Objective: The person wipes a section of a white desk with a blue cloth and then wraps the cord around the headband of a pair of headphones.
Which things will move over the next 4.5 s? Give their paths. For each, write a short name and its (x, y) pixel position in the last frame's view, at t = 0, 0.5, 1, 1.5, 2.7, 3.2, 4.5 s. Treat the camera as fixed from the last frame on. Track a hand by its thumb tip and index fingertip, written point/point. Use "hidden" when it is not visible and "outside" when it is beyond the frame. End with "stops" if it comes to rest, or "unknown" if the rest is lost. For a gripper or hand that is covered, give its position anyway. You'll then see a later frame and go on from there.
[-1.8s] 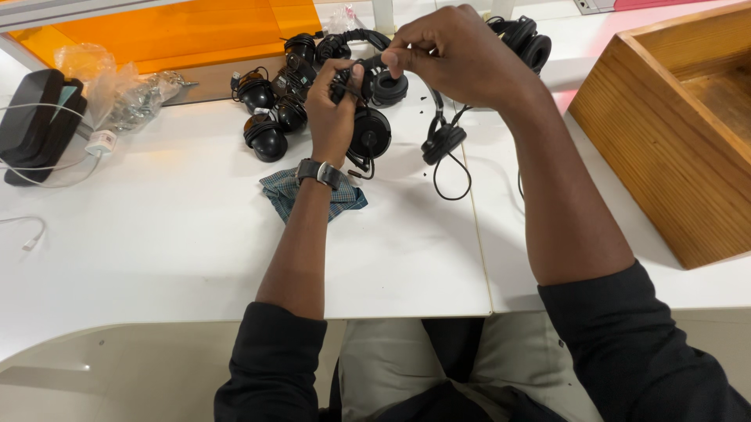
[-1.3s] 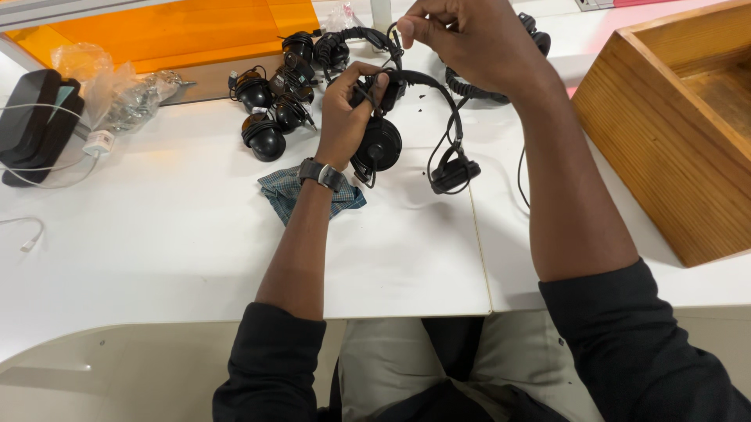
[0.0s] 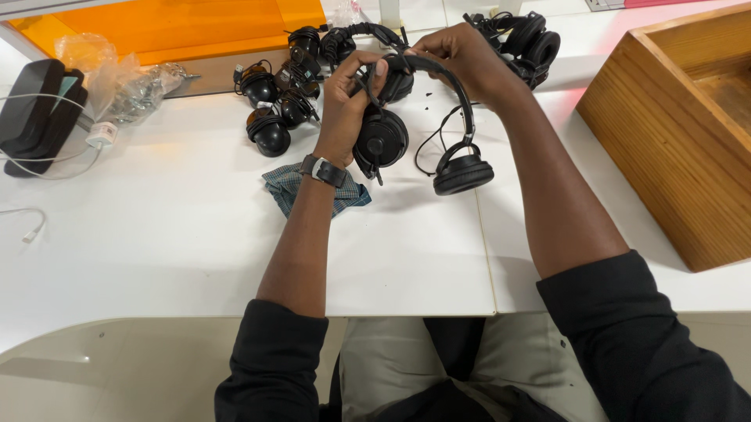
black headset with boom microphone and USB cord: (417, 117) (404, 96) (404, 95) (362, 77) (348, 74) (354, 79) (343, 72)
left hand: (386, 66)/(391, 70) (362, 59)/(366, 38) (358, 56)/(368, 46) (316, 51)/(325, 46) (296, 52)/(300, 46) (307, 51)/(304, 42) (285, 52)/(286, 41)
right hand: (410, 61)/(409, 71) (388, 79)/(392, 90) (386, 79)/(394, 99) (387, 113)/(384, 110) (378, 108)/(403, 125) (389, 67)/(391, 76) unknown

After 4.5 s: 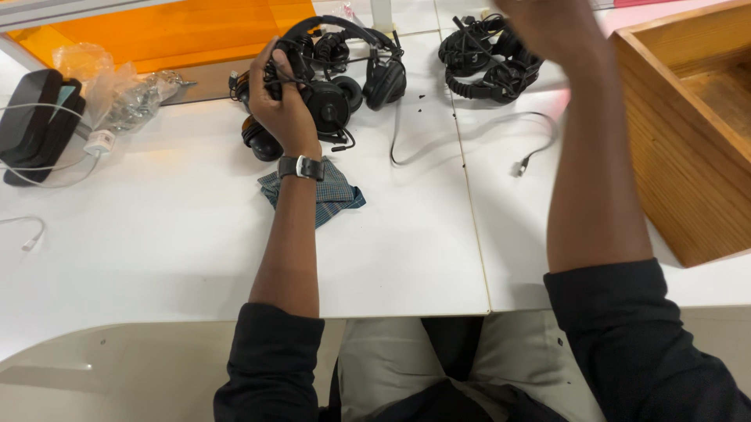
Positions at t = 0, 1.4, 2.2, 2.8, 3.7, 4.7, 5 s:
black headset with boom microphone and USB cord: (340, 75) (402, 109) (413, 137) (418, 142) (405, 98) (364, 82) (359, 74)
left hand: (282, 56)/(284, 45) (369, 70)/(371, 54) (402, 92)/(412, 82) (395, 78)/(412, 72) (352, 57)/(365, 45) (313, 60)/(323, 58) (302, 57)/(314, 56)

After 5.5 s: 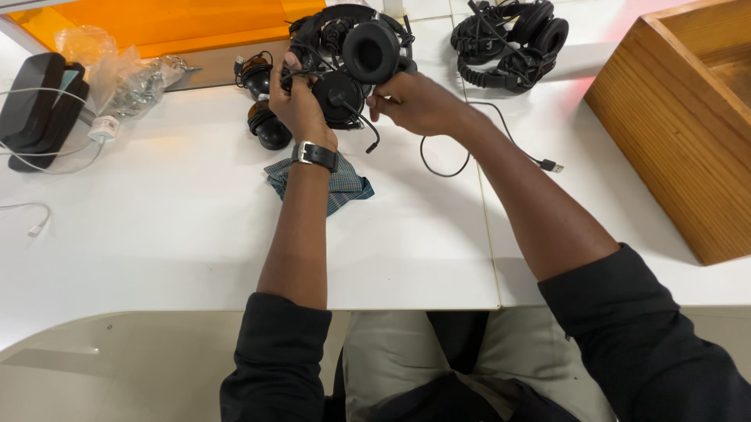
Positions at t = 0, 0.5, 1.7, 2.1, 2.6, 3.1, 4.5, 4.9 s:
black headset with boom microphone and USB cord: (350, 63) (356, 67) (413, 98) (418, 101) (424, 104) (426, 98) (418, 103) (382, 87)
left hand: (292, 52)/(303, 52) (297, 54)/(306, 51) (379, 58)/(384, 46) (387, 62)/(393, 49) (391, 64)/(393, 40) (383, 107)/(386, 46) (365, 49)/(381, 67) (316, 41)/(337, 74)
right hand: (371, 100)/(375, 113) (385, 109)/(395, 115) (458, 3)/(442, 13) (438, 21)/(417, 25) (420, 42)/(407, 41) (414, 41)/(396, 46) (402, 36)/(425, 50) (385, 90)/(386, 92)

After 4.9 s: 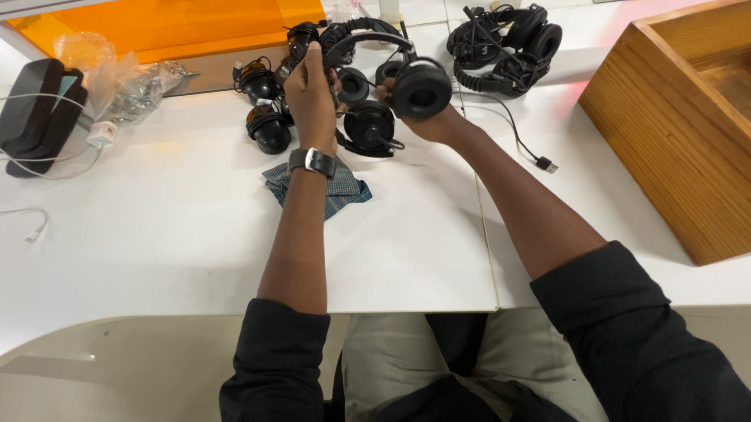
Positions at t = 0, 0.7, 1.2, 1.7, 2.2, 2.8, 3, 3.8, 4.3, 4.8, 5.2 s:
black headset with boom microphone and USB cord: (381, 91) (391, 88) (381, 86) (368, 90) (379, 97) (386, 95) (388, 96) (391, 99) (392, 99) (408, 110) (419, 112)
left hand: (316, 47)/(337, 78) (353, 58)/(345, 77) (338, 56)/(322, 41) (354, 63)/(344, 50) (375, 69)/(361, 58) (404, 70)/(379, 62) (407, 71)/(382, 60) (413, 73)/(385, 65) (413, 72)/(381, 71) (419, 75)/(395, 79) (411, 69)/(395, 84)
right hand: (384, 94)/(385, 97) (379, 92)/(394, 119) (381, 132)/(394, 152) (416, 133)/(429, 143) (450, 88)/(446, 97) (468, 26)/(462, 38) (464, 40)/(453, 29) (412, 59)/(417, 58) (399, 52)/(406, 54) (404, 45)/(413, 46) (401, 42)/(415, 46)

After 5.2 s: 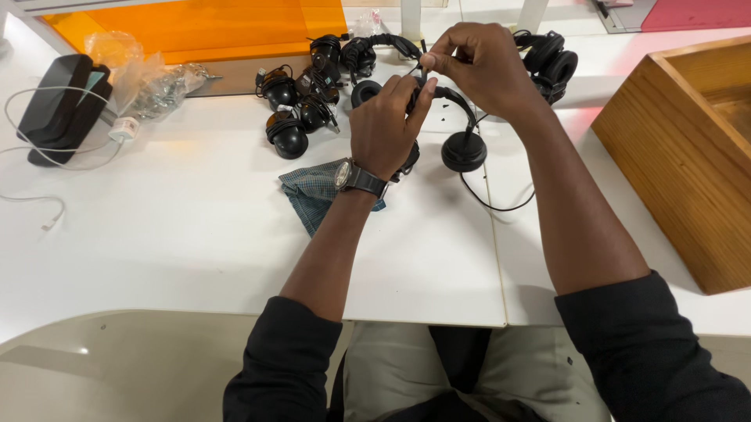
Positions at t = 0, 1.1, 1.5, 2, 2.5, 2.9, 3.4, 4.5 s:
black headset with boom microphone and USB cord: (437, 127) (426, 129) (412, 117) (393, 105) (388, 105) (395, 108) (399, 121) (458, 167)
left hand: (433, 86)/(415, 98) (394, 69)/(400, 99) (366, 65)/(383, 97) (340, 63)/(358, 83) (338, 65)/(360, 86) (353, 65)/(367, 86) (376, 70)/(374, 90) (457, 123)/(437, 115)
right hand: (424, 59)/(438, 64) (423, 86)/(421, 107) (422, 103)/(415, 103) (413, 121)/(420, 131) (427, 126)/(429, 140) (418, 140)/(426, 150) (429, 105)/(445, 120) (466, 17)/(471, 46)

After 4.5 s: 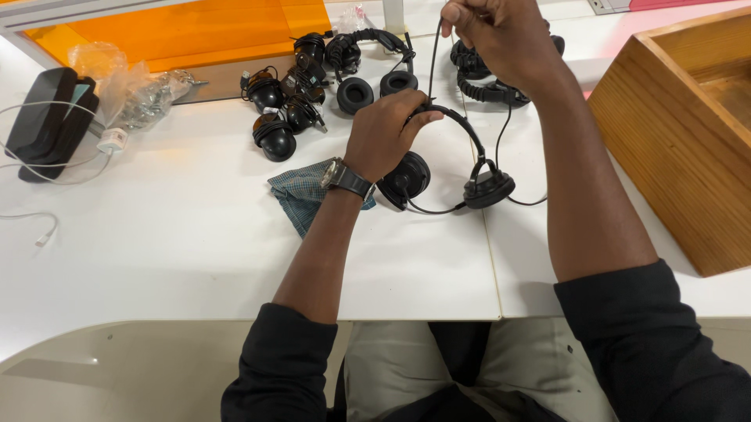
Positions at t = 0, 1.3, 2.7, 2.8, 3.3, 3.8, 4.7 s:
black headset with boom microphone and USB cord: (446, 159) (432, 127) (377, 111) (377, 111) (417, 132) (435, 150) (437, 146)
left hand: (443, 116)/(423, 109) (414, 86)/(405, 62) (346, 80)/(337, 82) (348, 80)/(341, 81) (383, 94)/(387, 88) (402, 104)/(413, 113) (413, 87)/(416, 110)
right hand: (443, 7)/(451, 36) (425, 87)/(424, 96) (398, 120)/(410, 134) (395, 115)/(412, 128) (425, 32)/(428, 50) (443, 12)/(449, 34) (418, 84)/(420, 88)

